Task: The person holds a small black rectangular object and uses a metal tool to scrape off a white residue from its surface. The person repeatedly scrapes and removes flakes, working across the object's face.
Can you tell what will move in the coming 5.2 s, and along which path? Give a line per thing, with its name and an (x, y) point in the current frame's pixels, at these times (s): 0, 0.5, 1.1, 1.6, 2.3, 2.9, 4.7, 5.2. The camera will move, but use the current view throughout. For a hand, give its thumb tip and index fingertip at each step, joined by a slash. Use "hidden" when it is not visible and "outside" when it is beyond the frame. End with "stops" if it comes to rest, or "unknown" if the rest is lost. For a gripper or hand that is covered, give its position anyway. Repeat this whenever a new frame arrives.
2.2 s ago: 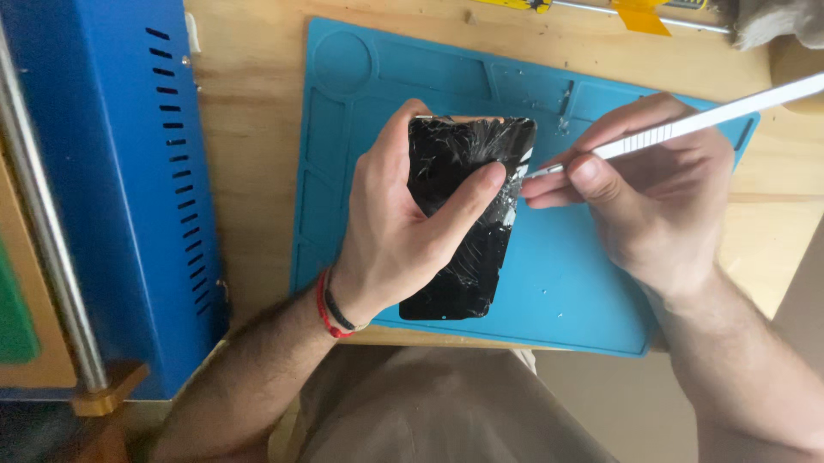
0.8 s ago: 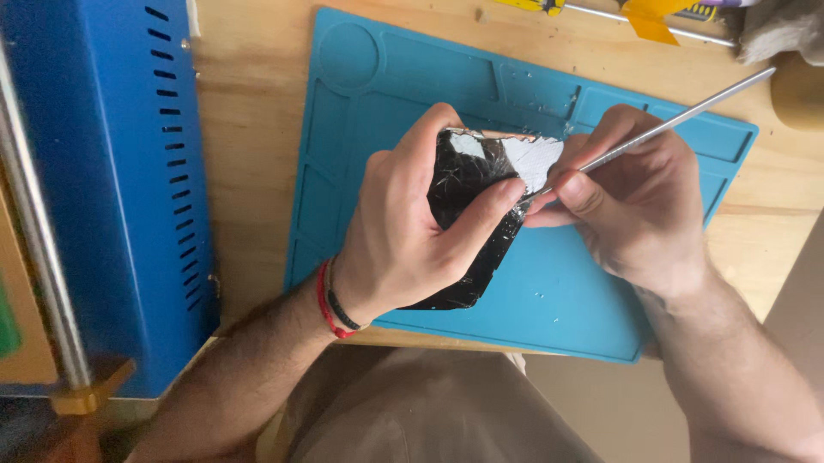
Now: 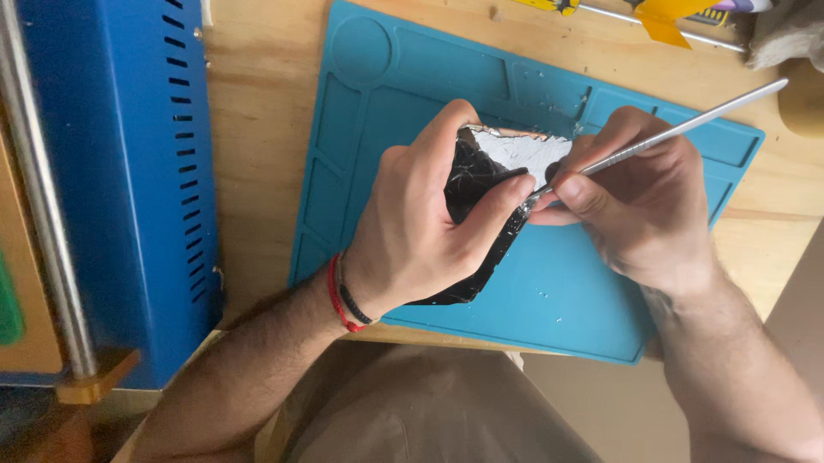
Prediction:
cracked black phone screen: (489, 216) (491, 218) (485, 221) (489, 232) (496, 227) (497, 229) (496, 194) (495, 183)
metal scalpel: (659, 138) (655, 138) (689, 130) (679, 146) (690, 142) (667, 136) (618, 183) (610, 179)
left hand: (527, 183)/(477, 160) (528, 181)/(472, 162) (531, 174)/(487, 154) (545, 191)/(498, 166) (544, 181)/(496, 158) (551, 191)/(498, 169) (519, 171)/(477, 163) (517, 161)/(478, 155)
right hand: (561, 189)/(579, 178) (569, 188)/(586, 174) (594, 180)/(613, 165) (566, 202)/(579, 196) (573, 191)/(591, 180) (572, 199)/(582, 188) (537, 223)/(542, 236) unknown

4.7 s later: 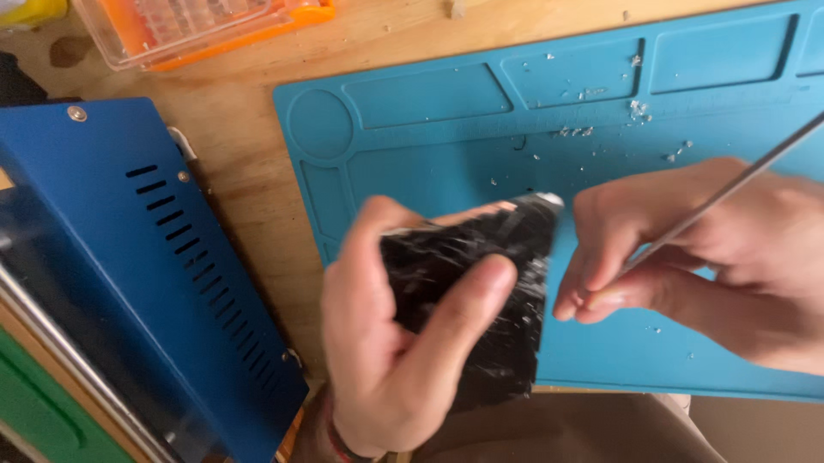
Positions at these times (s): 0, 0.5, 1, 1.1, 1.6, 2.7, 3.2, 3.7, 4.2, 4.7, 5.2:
cracked black phone screen: (474, 306) (465, 296) (454, 288) (450, 291) (441, 297) (498, 297) (498, 302) stops
metal scalpel: (715, 199) (699, 194) (685, 189) (683, 225) (764, 166) (734, 228) (728, 222) (721, 232) (730, 246) (723, 247) (732, 231)
left hand: (497, 270)/(447, 259) (487, 261)/(441, 254) (466, 264)/(414, 242) (460, 262)/(409, 248) (451, 263)/(411, 252) (481, 268)/(434, 276) (478, 272)/(431, 278) (485, 284)/(434, 287) (485, 284)/(434, 288) (491, 291)/(444, 283) (495, 286)/(444, 276)

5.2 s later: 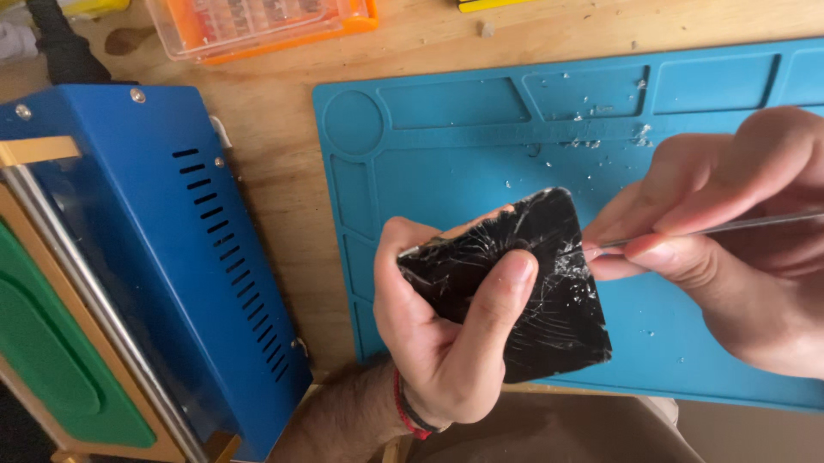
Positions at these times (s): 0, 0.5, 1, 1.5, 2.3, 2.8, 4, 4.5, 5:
cracked black phone screen: (514, 286) (514, 284) (506, 290) (505, 302) (503, 314) (507, 332) (506, 334) (502, 326) (505, 324)
metal scalpel: (721, 228) (721, 227) (714, 227) (698, 244) (758, 178) (808, 166) outside outside (823, 178)
left hand: (516, 269)/(470, 261) (520, 263)/(469, 258) (524, 262)/(481, 248) (534, 272)/(471, 257) (536, 261)/(475, 255) (547, 267)/(497, 249) (546, 270)/(506, 245) (540, 266)/(495, 243) (544, 267)/(499, 248)
right hand: (642, 254)/(679, 232) (635, 257)/(678, 229) (640, 252)/(677, 224) (630, 255)/(655, 234) (612, 265)/(625, 246) (622, 269)/(641, 244) (637, 284)/(654, 257) (634, 273)/(649, 246) (619, 280)/(634, 251)

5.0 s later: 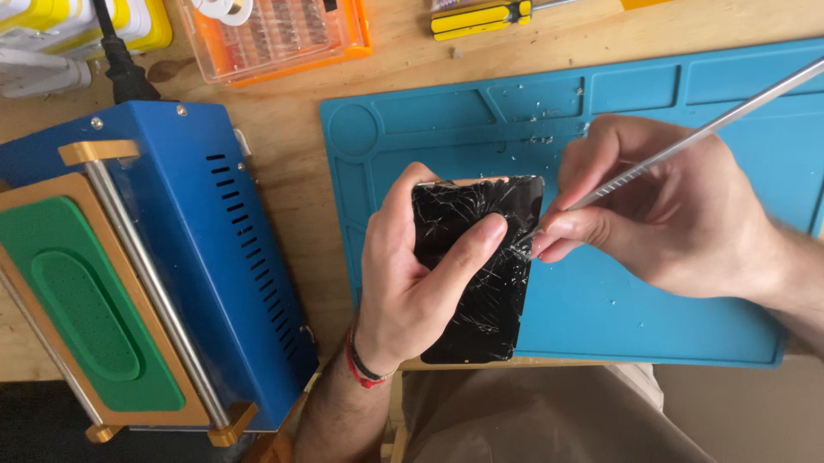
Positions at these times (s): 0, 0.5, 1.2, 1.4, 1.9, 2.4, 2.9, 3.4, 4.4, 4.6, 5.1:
cracked black phone screen: (474, 268) (476, 267) (471, 269) (472, 271) (476, 281) (477, 290) (474, 278) (478, 281) (481, 243) stops
metal scalpel: (682, 144) (679, 141) (664, 156) (663, 156) (660, 175) (657, 187) (653, 160) (656, 185) (675, 153) (672, 158) (669, 151)
left hand: (499, 220)/(468, 213) (501, 219)/(467, 213) (496, 222)/(455, 215) (495, 223)/(456, 216) (502, 238)/(472, 229) (514, 254)/(465, 245) (498, 238)/(484, 218) (502, 242)/(473, 227) (474, 204)/(440, 210) stops
right hand: (559, 232)/(570, 211) (557, 234)/(571, 211) (561, 239)/(573, 226) (568, 239)/(578, 229) (563, 263)/(574, 253) (565, 279)/(565, 277) (565, 249)/(565, 243) (566, 272)/(563, 273) (573, 195)/(602, 179) (571, 205)/(602, 182) (576, 213)/(606, 181)

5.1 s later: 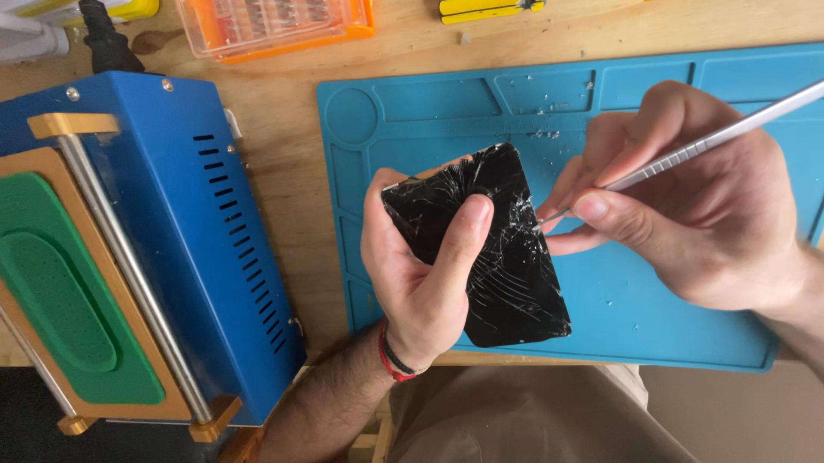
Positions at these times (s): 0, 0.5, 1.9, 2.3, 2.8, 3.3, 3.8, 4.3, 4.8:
cracked black phone screen: (480, 244) (479, 253) (487, 259) (462, 265) (471, 270) stops
metal scalpel: (685, 153) (681, 155) (626, 287) (604, 279) (591, 283) (591, 286) (605, 271) (608, 274) (611, 262)
left hand: (479, 206)/(441, 208) (485, 211)/(451, 208) (472, 213)/(429, 203) (462, 222)/(417, 219) (473, 225)/(425, 225) (474, 220)/(427, 220) (473, 224)/(429, 214) stops
right hand: (583, 214)/(617, 182) (595, 222)/(619, 190) (556, 242)/(569, 240) (554, 260)/(567, 261) (567, 264)/(562, 263) (556, 255)/(560, 262) (567, 250)/(569, 248) (571, 254)/(571, 253) (566, 251)/(568, 235)

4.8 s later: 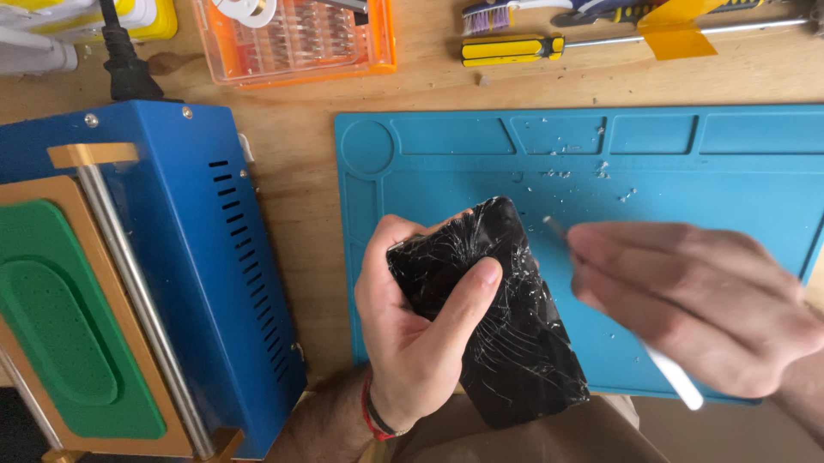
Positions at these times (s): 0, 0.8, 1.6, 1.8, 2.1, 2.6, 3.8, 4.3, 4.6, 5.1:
cracked black phone screen: (489, 310) (517, 297) (535, 289) (535, 288) (535, 287) (534, 286) (535, 279) stops
metal scalpel: (624, 315) (699, 247) (723, 228) (714, 231) (696, 223) (664, 213) (675, 214) (666, 212) (663, 210) (687, 214)
left hand: (487, 267)/(442, 256) (511, 291)/(459, 298) (527, 279)/(463, 291) (528, 275)/(466, 289) (529, 272)/(469, 288) (528, 270)/(466, 285) (529, 260)/(470, 273) stops
right hand: (580, 300)/(582, 285) (626, 254)/(631, 248) (627, 244)/(623, 247) (606, 245)/(601, 247) (598, 239)/(599, 240) (595, 231)/(591, 233) (597, 228)/(591, 230) (597, 228)/(589, 230) (596, 229)/(589, 231) (604, 231)/(600, 230)

